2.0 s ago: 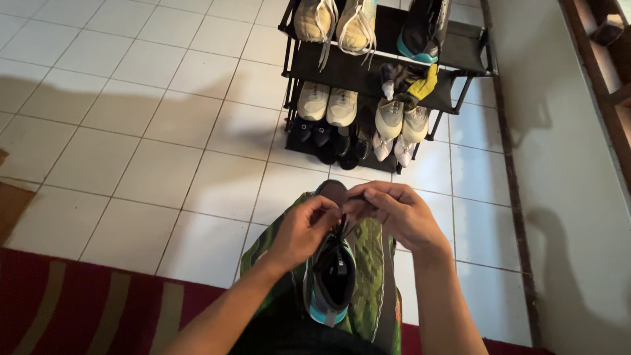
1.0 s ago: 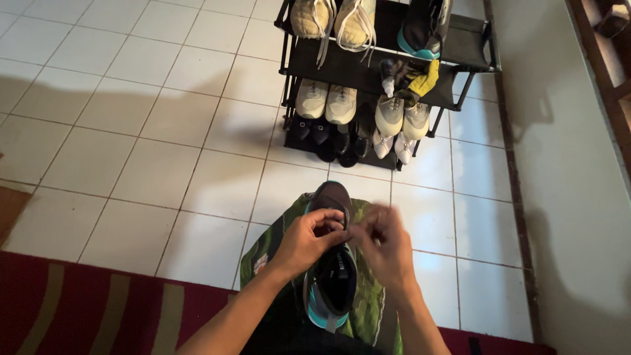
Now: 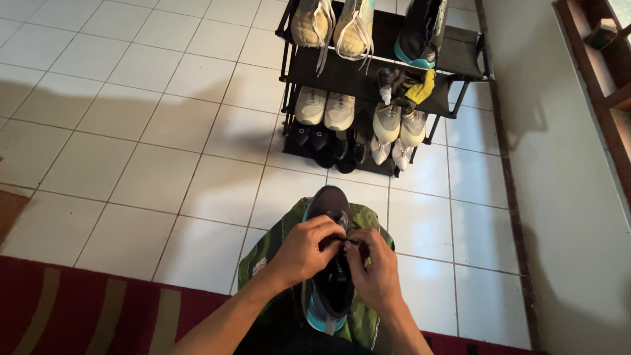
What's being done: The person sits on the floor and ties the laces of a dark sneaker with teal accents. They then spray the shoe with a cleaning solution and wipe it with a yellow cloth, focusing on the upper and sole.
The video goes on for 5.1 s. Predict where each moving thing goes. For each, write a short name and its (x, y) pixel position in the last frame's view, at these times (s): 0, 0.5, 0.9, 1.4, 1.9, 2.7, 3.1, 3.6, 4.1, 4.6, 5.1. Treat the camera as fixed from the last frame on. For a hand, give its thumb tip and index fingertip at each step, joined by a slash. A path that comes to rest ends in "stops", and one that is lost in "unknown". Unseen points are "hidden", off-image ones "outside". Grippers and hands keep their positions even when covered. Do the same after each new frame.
dark sneaker with teal accents: (329, 256) (329, 256) (328, 257) (325, 257) (326, 257) (326, 255) (335, 226) (355, 203) (351, 184) (336, 189) (326, 218)
left hand: (340, 245)/(342, 235) (333, 240)/(331, 237) (337, 246)/(337, 232) (328, 276)/(312, 267) (320, 274)/(311, 276) (326, 281)/(301, 244) (296, 242)/(314, 207) (303, 166)/(333, 148) (286, 156)/(249, 137) (328, 184)/(286, 152) (314, 209)/(287, 177)
right hand: (349, 245)/(353, 237) (357, 244)/(355, 236) (344, 237)/(344, 229) (350, 232)/(343, 229) (353, 222)/(353, 230) (354, 240)/(350, 239) (402, 217)/(400, 205) (430, 228)/(397, 218) (403, 231)/(382, 211) (381, 248)/(369, 237) (347, 252)/(358, 242)

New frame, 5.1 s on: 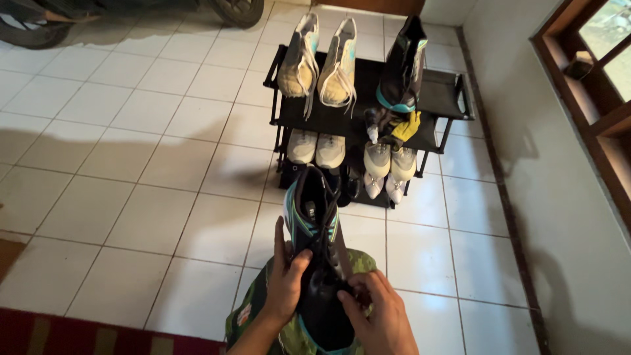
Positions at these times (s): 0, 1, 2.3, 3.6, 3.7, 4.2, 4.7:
dark sneaker with teal accents: (319, 258) (329, 314) (328, 318) (329, 322) stops
left hand: (307, 251)/(282, 218) (324, 316)/(317, 271) (338, 292)/(331, 288) (333, 313)/(329, 272) (331, 320)/(321, 297) (329, 339)/(328, 324) (334, 331)/(328, 327)
right hand: (341, 294)/(352, 283) (416, 285)/(401, 280) (379, 287)/(375, 287) (356, 319)/(357, 315) (357, 321)/(353, 314) (351, 325)/(349, 315) (350, 321)/(345, 310)

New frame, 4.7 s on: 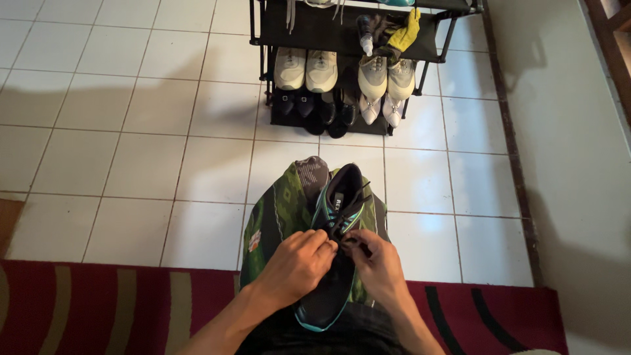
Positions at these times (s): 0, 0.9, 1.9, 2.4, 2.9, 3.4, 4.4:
left hand: (335, 255)/(329, 252) (335, 255)/(329, 250) (330, 266)/(324, 262) (315, 319)/(306, 316) (320, 309)/(313, 309) (326, 279)/(326, 262) (332, 270)/(323, 268)
right hand: (351, 245)/(346, 236) (342, 247)/(344, 259) (343, 243)/(342, 254) (345, 256)/(351, 242) (334, 311)/(327, 295) (362, 275)/(355, 267) (353, 259)/(352, 247)

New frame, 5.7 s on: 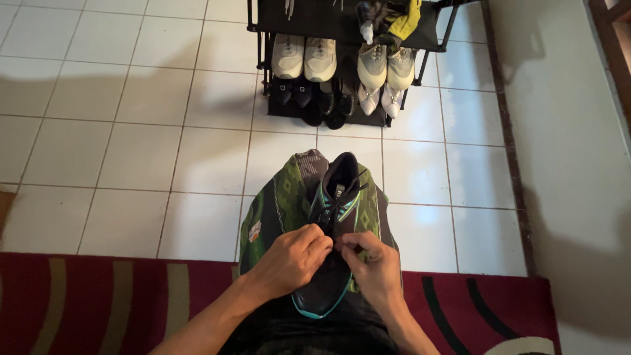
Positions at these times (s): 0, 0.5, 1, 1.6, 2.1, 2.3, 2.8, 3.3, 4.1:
left hand: (330, 251)/(326, 246) (332, 264)/(323, 256) (331, 258)/(326, 256) (329, 259)/(325, 260) (331, 260)/(324, 263) (326, 270)/(319, 272) (313, 311)/(306, 310) (313, 267)/(311, 263) (326, 251)/(320, 252)
right hand: (345, 249)/(345, 239) (342, 254)/(343, 243) (348, 256)/(343, 243) (341, 253)/(341, 244) (345, 253)/(345, 243) (353, 245)/(351, 237) (346, 270)/(346, 256) (330, 277)/(336, 273) (332, 266)/(338, 267)

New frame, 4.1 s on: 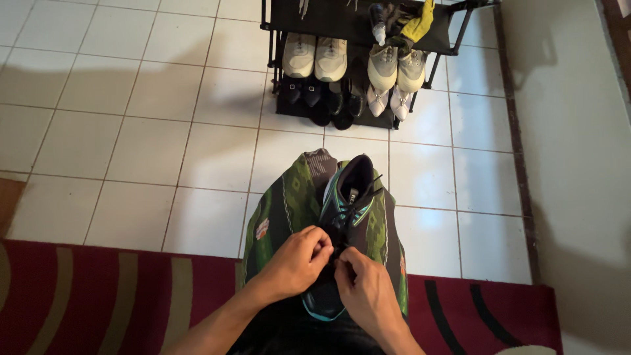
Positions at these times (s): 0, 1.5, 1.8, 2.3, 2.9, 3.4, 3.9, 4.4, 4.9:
left hand: (331, 248)/(326, 249) (329, 240)/(330, 239) (313, 221)/(311, 222) (317, 226)/(318, 222) (318, 233)/(317, 225) (337, 236)/(338, 233) (339, 246)/(339, 239) (339, 250)/(336, 244) (339, 250)/(338, 246)
right hand: (337, 264)/(343, 264) (354, 246)/(352, 247) (364, 245)/(357, 246) (366, 249)/(360, 243) (340, 235)/(340, 224) (345, 245)/(346, 238) (356, 253)/(356, 243) (349, 261)/(349, 252) (347, 261)/(350, 256)

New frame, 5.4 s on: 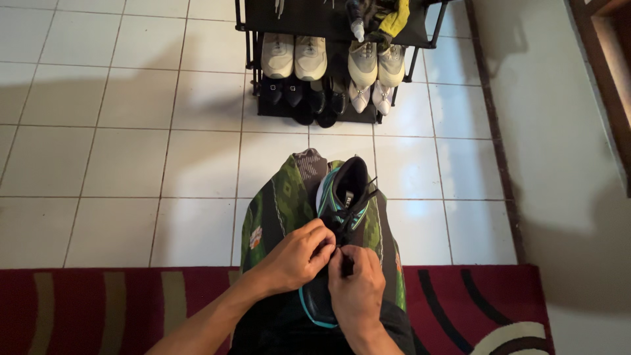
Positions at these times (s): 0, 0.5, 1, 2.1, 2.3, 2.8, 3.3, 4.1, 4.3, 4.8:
left hand: (332, 248)/(330, 246) (332, 246)/(329, 244) (334, 237)/(327, 237) (328, 226)/(323, 226) (331, 218)/(327, 218) (329, 226)/(327, 209) (324, 220)/(324, 199) (316, 210)/(307, 193) (315, 211)/(307, 190) (330, 225)/(309, 190)
right hand: (336, 250)/(344, 249) (340, 256)/(342, 248) (338, 250)/(346, 249) (337, 250)/(339, 252) (341, 248)/(340, 249) (357, 237)/(354, 233) (338, 240)/(333, 222) (362, 187)/(354, 174) (359, 187)/(350, 176) (355, 195)/(351, 180)

